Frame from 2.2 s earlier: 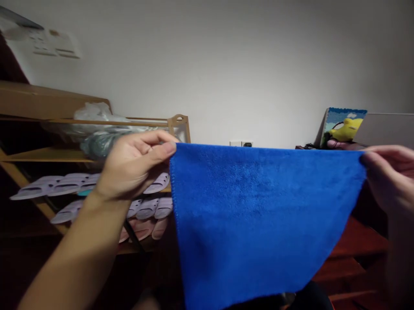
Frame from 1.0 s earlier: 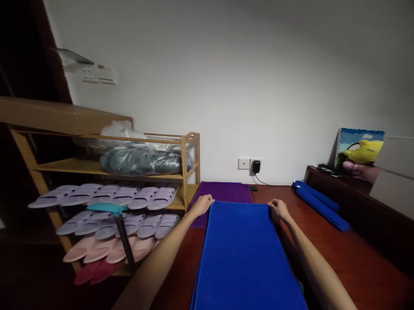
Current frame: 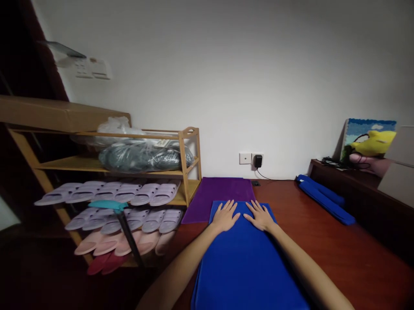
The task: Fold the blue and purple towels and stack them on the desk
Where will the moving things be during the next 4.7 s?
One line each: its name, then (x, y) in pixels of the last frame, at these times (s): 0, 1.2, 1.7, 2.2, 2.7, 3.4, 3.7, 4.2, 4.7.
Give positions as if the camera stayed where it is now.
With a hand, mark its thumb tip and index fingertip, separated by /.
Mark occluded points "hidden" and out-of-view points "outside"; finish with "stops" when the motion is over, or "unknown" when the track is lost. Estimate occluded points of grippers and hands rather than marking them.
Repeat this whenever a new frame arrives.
blue towel: (245, 253) (245, 253) (245, 253) (241, 239) (247, 252) (238, 248) (230, 241) (225, 209) (224, 201)
left hand: (240, 215)/(238, 204) (221, 300)/(228, 261) (215, 207)/(216, 205) (216, 204)/(216, 203) (213, 197)/(215, 197) (202, 192)/(199, 194) (198, 184)/(196, 185) (195, 171)/(195, 169) (201, 170)/(201, 166)
right hand: (246, 215)/(247, 204) (274, 301)/(267, 260) (273, 212)/(271, 209) (267, 206)/(266, 203) (272, 199)/(272, 199) (269, 194)/(269, 194) (270, 189)/(268, 186) (262, 176)/(262, 170) (255, 174)/(256, 168)

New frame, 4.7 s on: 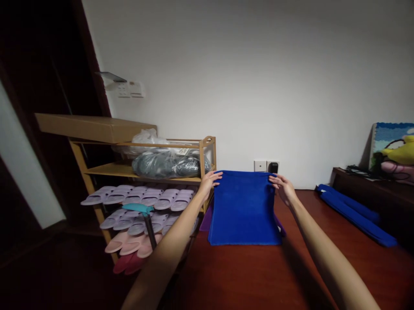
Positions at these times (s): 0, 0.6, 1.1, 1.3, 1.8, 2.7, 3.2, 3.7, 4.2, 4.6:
blue towel: (356, 218) (356, 218) (356, 218) (356, 218) (356, 218) (356, 218) (352, 213) (342, 234) (312, 267) (293, 275)
left hand: (219, 176)/(220, 172) (225, 182)/(223, 177) (228, 187)/(224, 178) (231, 195)/(228, 189) (235, 200)/(233, 194) (242, 214)/(239, 204) (241, 213)/(239, 203) (257, 225)/(262, 222) (293, 278)/(293, 269) (272, 279)/(273, 270)
right hand: (273, 181)/(273, 175) (261, 190)/(262, 181) unknown

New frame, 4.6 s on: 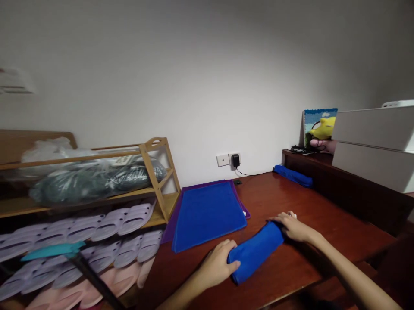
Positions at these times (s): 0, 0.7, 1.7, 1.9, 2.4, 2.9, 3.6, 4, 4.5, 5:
blue towel: (257, 250) (246, 268) (256, 255) (258, 255) (257, 258) (249, 256) (249, 260) (260, 255) (266, 251) (278, 250)
left hand: (237, 263)/(238, 254) (201, 266)/(205, 257) (244, 208)/(246, 202) (247, 218)/(248, 215) (264, 243)/(258, 235) (230, 250)/(230, 249) (234, 306)/(237, 256) (228, 285)/(233, 253) (249, 270)/(242, 241) (245, 262)/(241, 242)
right hand: (287, 226)/(269, 218) (284, 276)/(274, 258) (266, 271)/(269, 272) (271, 246)/(266, 244) (263, 243)/(260, 238) (262, 242)/(260, 236) (266, 234)/(268, 233) (290, 227)/(287, 223) (287, 235)/(283, 220) (314, 227)/(309, 214)

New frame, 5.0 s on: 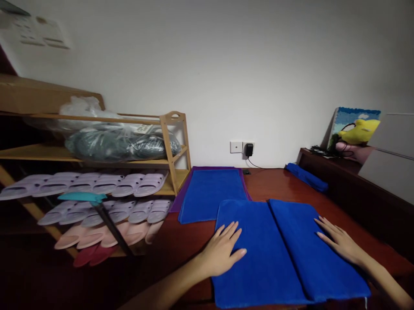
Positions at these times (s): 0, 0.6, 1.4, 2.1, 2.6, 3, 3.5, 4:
blue towel: (281, 248) (277, 240) (256, 242) (254, 237) (254, 241) (254, 241) (252, 237) (253, 236)
left hand: (245, 250)/(243, 230) (224, 203)/(222, 202) (189, 197)/(182, 199) (187, 200)/(184, 198) (187, 277)/(198, 246) (185, 236)/(190, 224) (192, 214)/(192, 215) (189, 192)/(192, 194)
right hand: (320, 234)/(316, 220) (305, 205)/(304, 204) (312, 207)/(311, 203) (308, 197)/(311, 197) (315, 234)/(311, 217) (317, 214)/(316, 208) (308, 200)/(309, 199) (309, 197)/(307, 194)

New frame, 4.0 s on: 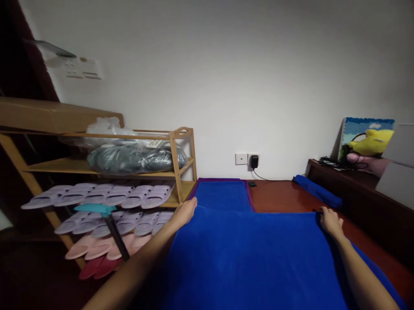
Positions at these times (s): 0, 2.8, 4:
blue towel: (259, 257) (258, 265) (258, 265)
left hand: (194, 205)/(198, 207) (187, 285)/(195, 253) (183, 296)/(193, 261)
right hand: (323, 213)/(320, 209) (380, 298)/(364, 268) (319, 228)/(320, 219)

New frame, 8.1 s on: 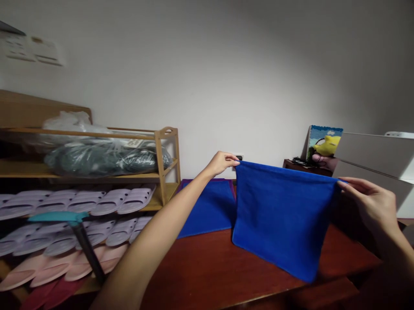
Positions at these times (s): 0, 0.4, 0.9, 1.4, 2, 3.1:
blue towel: (281, 217) (279, 205) (265, 230) (235, 274) (221, 257) (216, 249)
left hand: (240, 164)/(239, 163) (235, 157)/(234, 159) (199, 157)/(199, 161) (169, 207)/(169, 215) (187, 201)/(184, 208) (207, 213)/(206, 203)
right hand: (338, 184)/(339, 179) (346, 177)/(347, 174) (348, 183)/(352, 177) (303, 214)/(303, 211) (251, 203)/(254, 206) (226, 209)/(228, 201)

